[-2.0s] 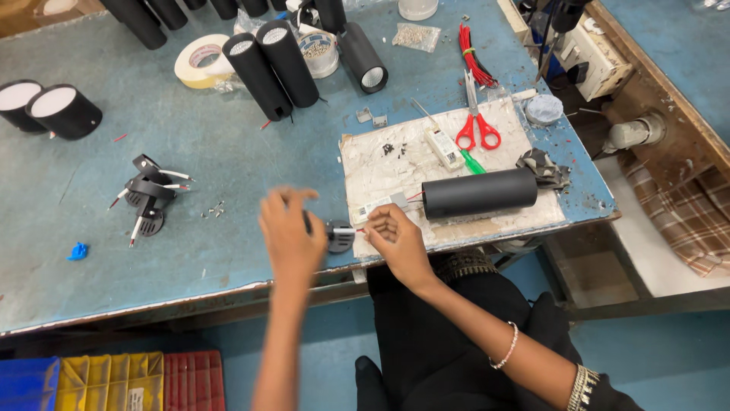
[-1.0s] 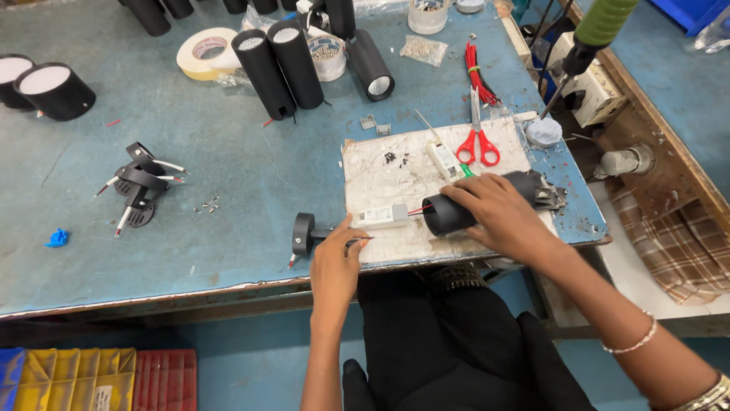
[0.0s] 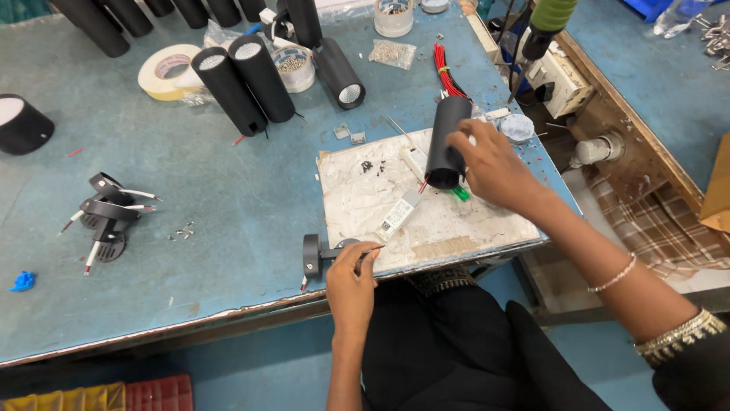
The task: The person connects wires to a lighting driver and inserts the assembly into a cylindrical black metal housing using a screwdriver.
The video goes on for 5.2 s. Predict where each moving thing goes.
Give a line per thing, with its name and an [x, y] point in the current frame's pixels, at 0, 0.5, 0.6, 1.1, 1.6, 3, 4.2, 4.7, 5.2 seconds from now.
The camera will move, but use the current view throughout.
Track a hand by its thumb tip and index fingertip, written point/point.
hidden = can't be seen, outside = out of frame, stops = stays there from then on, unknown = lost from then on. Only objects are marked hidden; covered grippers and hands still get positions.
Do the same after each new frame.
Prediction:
black cylindrical housing: [448, 143] [473, 145] [473, 145] [473, 145] [473, 145] [463, 138] [463, 162] [466, 182] [466, 182]
white wired LED driver: [398, 215] [398, 215] [398, 215] [398, 215] [398, 215] [398, 215] [398, 215] [406, 242] [413, 239]
green-handled screwdriver: [454, 188] [461, 190] [462, 190] [481, 210] [616, 203] hidden [538, 282] [463, 261] [430, 249]
left hand: [374, 252]/[376, 245] [373, 249]/[373, 242] [372, 250]/[372, 242] [373, 251]/[373, 242] [374, 251]/[373, 243] [366, 247]/[365, 241] [366, 250]/[367, 244] [368, 257]/[362, 255] [369, 257]/[364, 256]
right hand: [471, 164]/[446, 144] [449, 201]/[469, 178] [454, 201]/[471, 181] [486, 244]/[493, 225] [631, 169]/[621, 162] [421, 159]/[483, 131] [434, 183]/[458, 147] [430, 260]/[422, 236] [439, 227]/[423, 219]

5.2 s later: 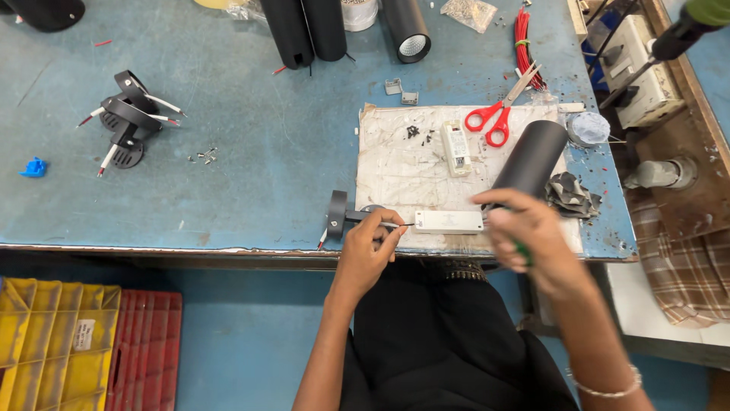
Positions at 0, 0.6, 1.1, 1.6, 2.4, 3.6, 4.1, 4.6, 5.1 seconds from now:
white wired LED driver: [448, 221] [448, 221] [448, 221] [466, 230] [449, 241] [441, 234] stops
black mounting bracket with wires: [346, 216] [361, 219] [361, 219] [361, 219] [343, 220] stops
green-handled screwdriver: [524, 251] hidden hidden hidden [491, 263] [485, 239] [490, 234] [491, 220] [477, 214]
left hand: [403, 230]/[398, 227] outside/[643, 362] [489, 259]/[477, 227] [458, 234]/[450, 217] [400, 234]/[411, 228] [408, 245]/[405, 237] [406, 242]/[401, 238] [405, 240]/[400, 237] [406, 236]/[403, 232]
right hand: [494, 216]/[474, 203] [563, 216]/[552, 193] [547, 229]/[532, 207] [485, 258]/[484, 217] [454, 252]/[451, 210] [445, 247]/[438, 213] [573, 176]/[554, 228] [597, 162]/[562, 224] [536, 135]/[535, 201]

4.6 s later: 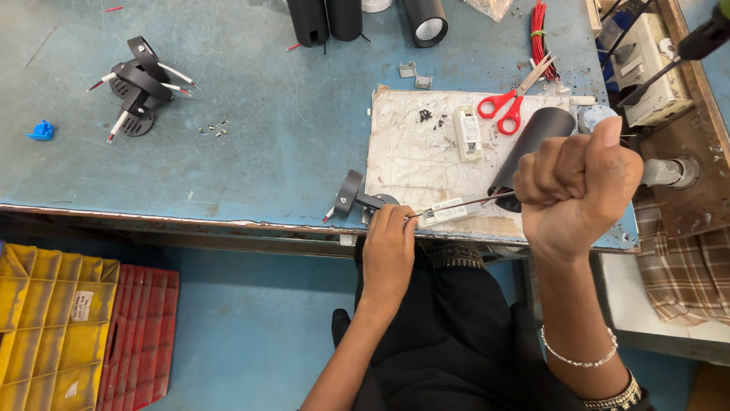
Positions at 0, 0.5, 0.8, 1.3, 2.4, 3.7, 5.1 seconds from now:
green-handled screwdriver: [511, 194] [498, 188] [497, 186] [502, 185] [530, 189] [488, 176] [485, 175]
left hand: [415, 219]/[410, 215] [416, 214]/[413, 210] [415, 216]/[417, 213] [422, 216]/[419, 210] [429, 208]/[420, 207] [423, 207]/[420, 199] [421, 217]/[424, 208]
right hand: [628, 135]/[581, 202] [567, 107]/[557, 177] [564, 106]/[555, 179] [568, 103]/[558, 177] [623, 117]/[596, 191] [531, 89]/[530, 159] [521, 90]/[526, 161]

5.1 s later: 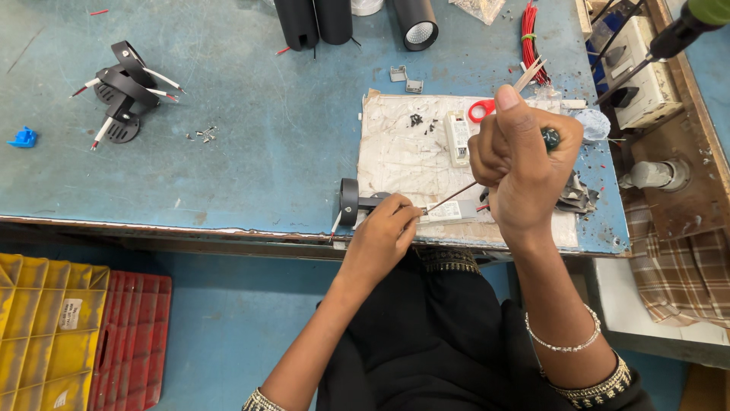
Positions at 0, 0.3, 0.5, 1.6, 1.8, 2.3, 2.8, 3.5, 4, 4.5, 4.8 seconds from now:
green-handled screwdriver: [478, 182] [479, 181] [482, 184] [541, 106] [475, 96] [444, 86] [449, 84] stops
small grey terminal cover: [414, 86] [414, 86] [414, 86] [414, 86] [414, 86] [414, 86] [414, 86] [422, 65] [457, 250] [443, 251] [453, 224]
left hand: [414, 222]/[418, 213] [416, 216]/[413, 211] [418, 219]/[416, 213] [358, 219]/[359, 205] [314, 231]/[312, 219] [336, 238]/[333, 236] [336, 239]/[332, 238] [328, 238]/[319, 230] [446, 247]/[447, 234] [440, 251]/[441, 256] [415, 226]/[415, 232]
right hand: [513, 98]/[518, 168] [518, 96]/[522, 164] [521, 99]/[526, 168] [525, 117]/[557, 112] [468, 107]/[470, 110] [434, 111]/[435, 105] [428, 117]/[432, 109] [426, 70]/[426, 64] [448, 227]/[448, 228] [451, 266]/[440, 230] [463, 242]/[460, 209]

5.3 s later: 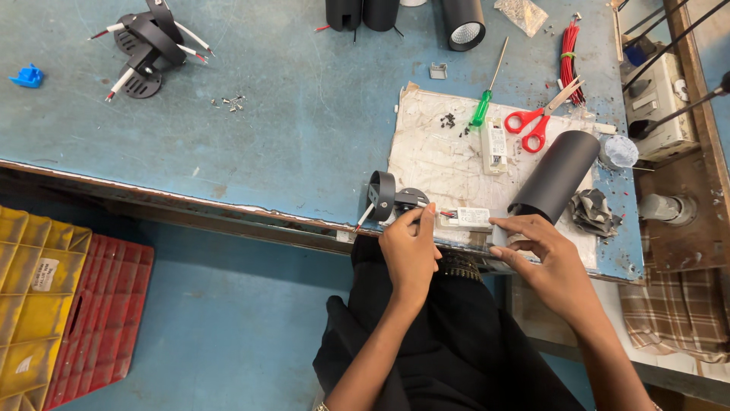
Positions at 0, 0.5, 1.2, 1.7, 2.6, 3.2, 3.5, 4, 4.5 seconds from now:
white wired LED driver: [469, 217] [469, 217] [469, 217] [469, 217] [457, 215] [452, 214] [463, 222] stops
small grey terminal cover: [500, 236] [500, 228] [481, 222] [444, 221] [437, 216] [452, 215] [475, 236] [496, 239] [493, 236]
left hand: [433, 206]/[438, 214] [434, 210]/[435, 216] [434, 211]/[437, 217] [435, 211]/[438, 218] [431, 213]/[435, 216] [434, 210]/[435, 214] [454, 232]/[447, 200] [449, 226]/[452, 209] [448, 231]/[448, 220]
right hand: [494, 255]/[490, 222] [500, 246]/[499, 214] [486, 232]/[487, 205] [452, 229]/[448, 201] [449, 228]/[448, 204] [445, 233]/[451, 206] [452, 235]/[454, 218] [467, 231]/[464, 207] [459, 232]/[460, 214]

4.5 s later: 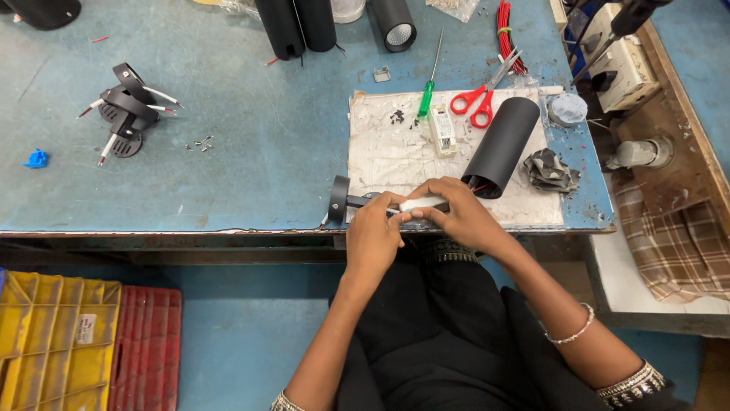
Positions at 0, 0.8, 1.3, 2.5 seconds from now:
black cylindrical housing: [501, 147] [501, 147] [501, 147] [509, 130]
white wired LED driver: [423, 205] [421, 203] [425, 206] [438, 195]
black mounting bracket with wires: [348, 200] [347, 202] [359, 206] [353, 168]
left hand: [404, 216]/[403, 206] [396, 216]/[398, 197] [332, 218]/[331, 200] [317, 180]/[315, 175]
right hand: [417, 215]/[416, 198] [415, 219]/[411, 195] [414, 223]/[412, 194] [530, 160]/[527, 110]

